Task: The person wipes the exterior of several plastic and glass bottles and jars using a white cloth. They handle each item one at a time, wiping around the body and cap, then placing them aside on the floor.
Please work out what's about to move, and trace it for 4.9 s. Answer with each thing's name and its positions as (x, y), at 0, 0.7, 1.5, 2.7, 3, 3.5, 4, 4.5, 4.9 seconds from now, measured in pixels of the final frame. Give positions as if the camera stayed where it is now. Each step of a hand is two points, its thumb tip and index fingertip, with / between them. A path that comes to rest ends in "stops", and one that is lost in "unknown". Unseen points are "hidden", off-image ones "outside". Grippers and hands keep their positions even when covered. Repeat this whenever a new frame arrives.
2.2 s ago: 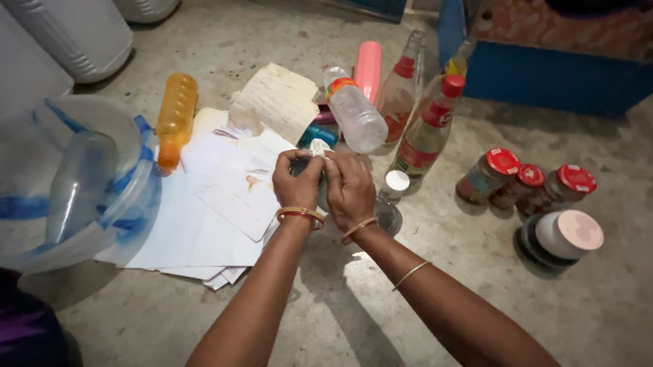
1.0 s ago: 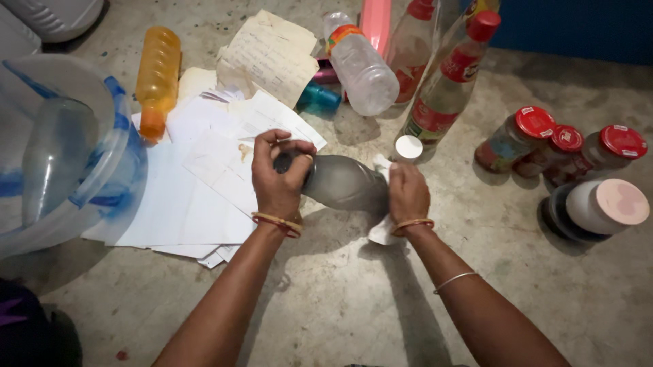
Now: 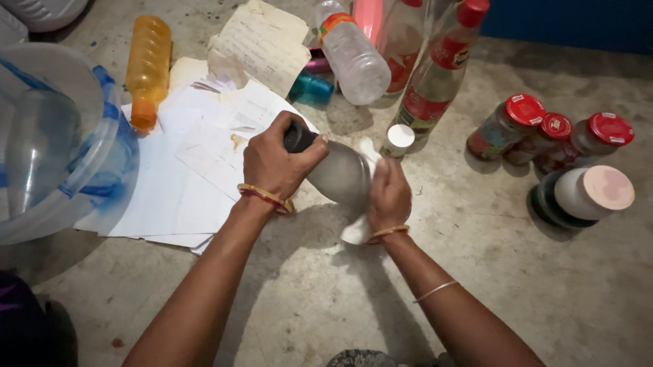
gray plastic bottle with black cap: (341, 171) (351, 164) (345, 174) (354, 159) (358, 159) (359, 167) (349, 164) (352, 165) (346, 163)
white cloth: (364, 196) (362, 166) (370, 200) (367, 169) (378, 189) (401, 219) (353, 171) (386, 195) (368, 194)
left hand: (326, 140)/(303, 136) (343, 140)/(327, 119) (332, 153)/(311, 120) (357, 144)/(322, 108) (354, 146)/(319, 114) (347, 148)/(313, 117) (345, 155)/(308, 121) (345, 150)/(308, 116) (337, 137)/(304, 126)
right hand: (383, 162)/(378, 156) (380, 143)/(377, 136) (382, 150)/(378, 157) (380, 150)/(381, 139) (394, 153)/(389, 144) (418, 169)/(417, 180) (364, 141)/(367, 138) (398, 153)/(395, 151) (379, 149)/(378, 138)

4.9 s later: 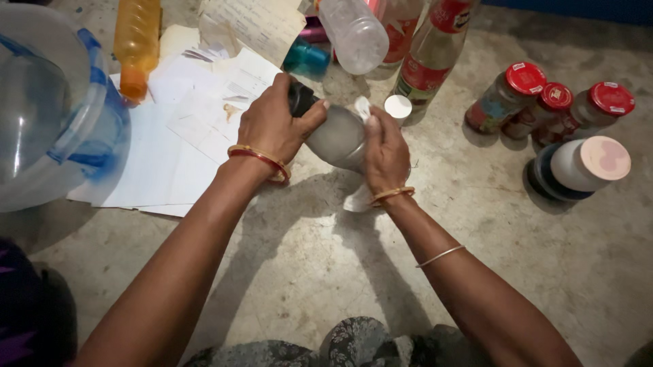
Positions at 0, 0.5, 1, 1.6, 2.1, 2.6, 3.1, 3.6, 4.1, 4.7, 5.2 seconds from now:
gray plastic bottle with black cap: (338, 136) (340, 137) (333, 142) (337, 144) (346, 140) (339, 141) (334, 148) (347, 161) (360, 132) (289, 103) (312, 106)
white cloth: (361, 168) (367, 181) (357, 172) (379, 177) (398, 188) (351, 111) (374, 107) (394, 124) (394, 112) (332, 149) (351, 197)
left hand: (328, 107)/(294, 96) (332, 109)/(298, 84) (327, 116)/(295, 85) (328, 121)/(298, 89) (344, 112)/(315, 68) (350, 64)/(328, 35) (362, 86)/(334, 41) (374, 80)/(363, 66) (376, 106)/(353, 61) (297, 81)/(286, 70) (335, 83)/(308, 52)
right hand: (372, 120)/(371, 109) (381, 119)/(373, 123) (369, 119)/(366, 112) (397, 142)/(392, 137) (396, 137)/(403, 132) (325, 49)/(340, 21) (339, 14)/(357, 12) (350, 35)/(364, 27) (385, 24)/(374, 37) (343, 104)/(332, 111) (370, 135)/(365, 143)

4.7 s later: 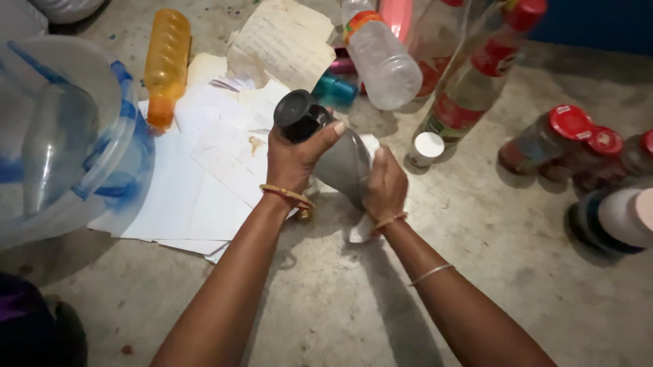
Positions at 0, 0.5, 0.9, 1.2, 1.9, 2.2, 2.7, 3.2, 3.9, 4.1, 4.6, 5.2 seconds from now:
gray plastic bottle with black cap: (336, 158) (360, 161) (375, 172) (380, 170) (566, 146) outside outside outside outside outside outside hidden
white cloth: (367, 194) (379, 240) (413, 230) (430, 228) (430, 228) (430, 228) (430, 228) (430, 228) (430, 228) (430, 228) (430, 228) (416, 233)
left hand: (340, 130)/(327, 117) (380, 134)/(352, 101) (409, 150)/(378, 116) (412, 156)/(375, 114) outside/(621, 1) outside outside outside outside (615, 203)/(633, 175) (367, 191)/(373, 164) (307, 196)/(307, 181)
right hand: (381, 149)/(368, 154) (402, 176)/(396, 183) (403, 177)/(406, 179) (404, 136)/(415, 97) outside outside outside outside outside outside (442, 167)/(442, 127) (397, 219)/(396, 178)

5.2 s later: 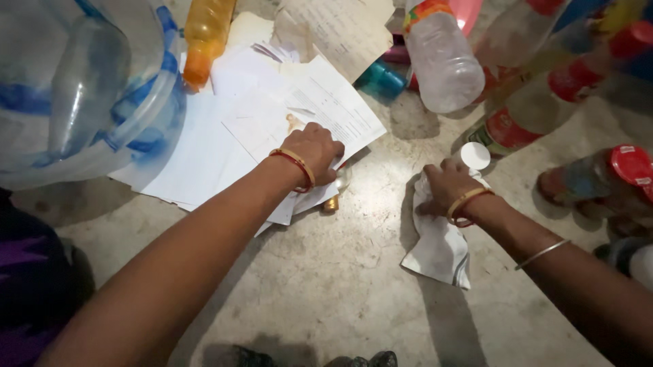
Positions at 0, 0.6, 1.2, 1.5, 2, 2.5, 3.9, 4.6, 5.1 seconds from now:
white cloth: (439, 234) (419, 222) (407, 220) (411, 210) (442, 184) (595, 107) (414, 146) (337, 126) (359, 147)
glass bottle with red cap and red label: (541, 102) (541, 102) (541, 102) (541, 102) (541, 102) (541, 102) (355, 125) (310, 109) (332, 121)
left hand: (332, 175)/(334, 159) (345, 131)/(358, 121) (344, 120)/(351, 114) (344, 110)/(349, 104) (350, 96)/(353, 93) (408, 89)/(414, 75) (372, 126)/(368, 100) (317, 67)/(315, 72) (319, 68)/(312, 75)
right hand: (420, 216)/(427, 172) (399, 191)/(392, 162) (399, 176)/(384, 166) (404, 160)/(396, 148) (434, 128)/(441, 111) (631, 41)/outside (421, 43)/(448, 17) (332, 104)/(339, 76) (379, 107)/(372, 105)

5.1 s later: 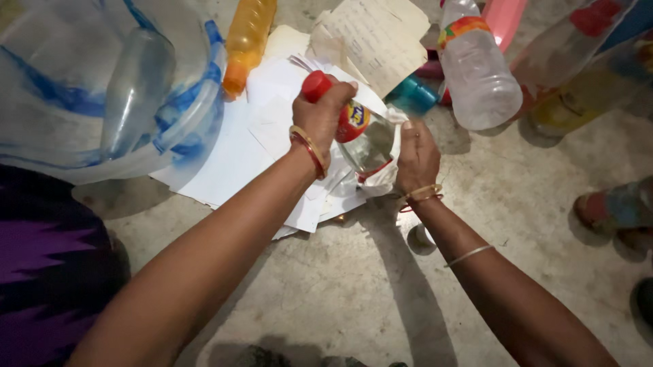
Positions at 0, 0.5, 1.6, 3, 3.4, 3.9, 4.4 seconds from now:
white cloth: (386, 163) (377, 153) (374, 185) (378, 165) (414, 172) (379, 171) (408, 193)
glass bottle with red cap and red label: (359, 135) (360, 131) (362, 141) (375, 124) (398, 126) (381, 118) (393, 136)
left hand: (351, 84)/(343, 90) (374, 95)/(361, 98) (365, 101)/(354, 101) (407, 81)/(371, 85) (392, 87)/(380, 75) (397, 94)/(366, 81) (391, 90)/(357, 80)
right hand: (408, 123)/(400, 120) (389, 117)/(389, 106) (401, 127)/(391, 116) (401, 92)/(395, 84) (451, 117)/(441, 116) (384, 120)/(401, 98) (442, 132)/(429, 126)

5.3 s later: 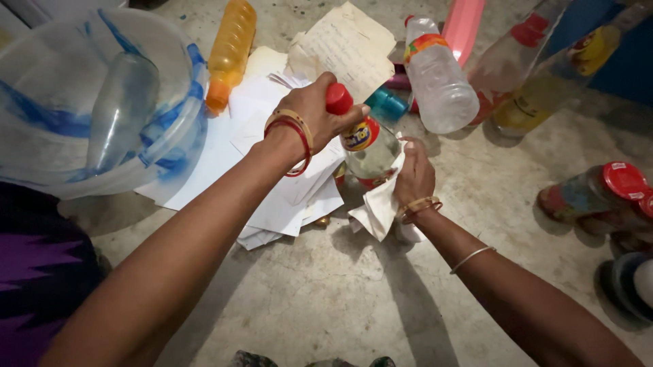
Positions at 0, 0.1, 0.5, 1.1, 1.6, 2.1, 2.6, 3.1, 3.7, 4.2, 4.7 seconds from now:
white cloth: (382, 202) (373, 196) (359, 186) (378, 207) (388, 202) (389, 203) (379, 198) (372, 193) (375, 191) (364, 172) (376, 172)
glass bottle with red cap and red label: (366, 146) (364, 148) (349, 140) (348, 156) (349, 155) (351, 154) (345, 152) (348, 149) (360, 143) (358, 130) (366, 125)
left hand: (367, 113)/(332, 98) (370, 118)/(337, 99) (357, 122)/(329, 105) (341, 134)/(319, 116) (345, 133)/(320, 114) (346, 131)/(320, 113) (341, 129)/(315, 105) (350, 127)/(324, 95) (364, 105)/(331, 91) (373, 109)/(340, 82) (373, 96)/(345, 73)
right hand: (412, 143)/(401, 137) (399, 138)/(396, 129) (370, 142)/(373, 122) (380, 151)/(382, 140) (377, 157)/(373, 139) (376, 159)/(373, 137) (369, 163)/(375, 134) (357, 144)/(366, 120) (401, 130)/(392, 123) (382, 111)/(373, 105) (399, 116)/(392, 120)

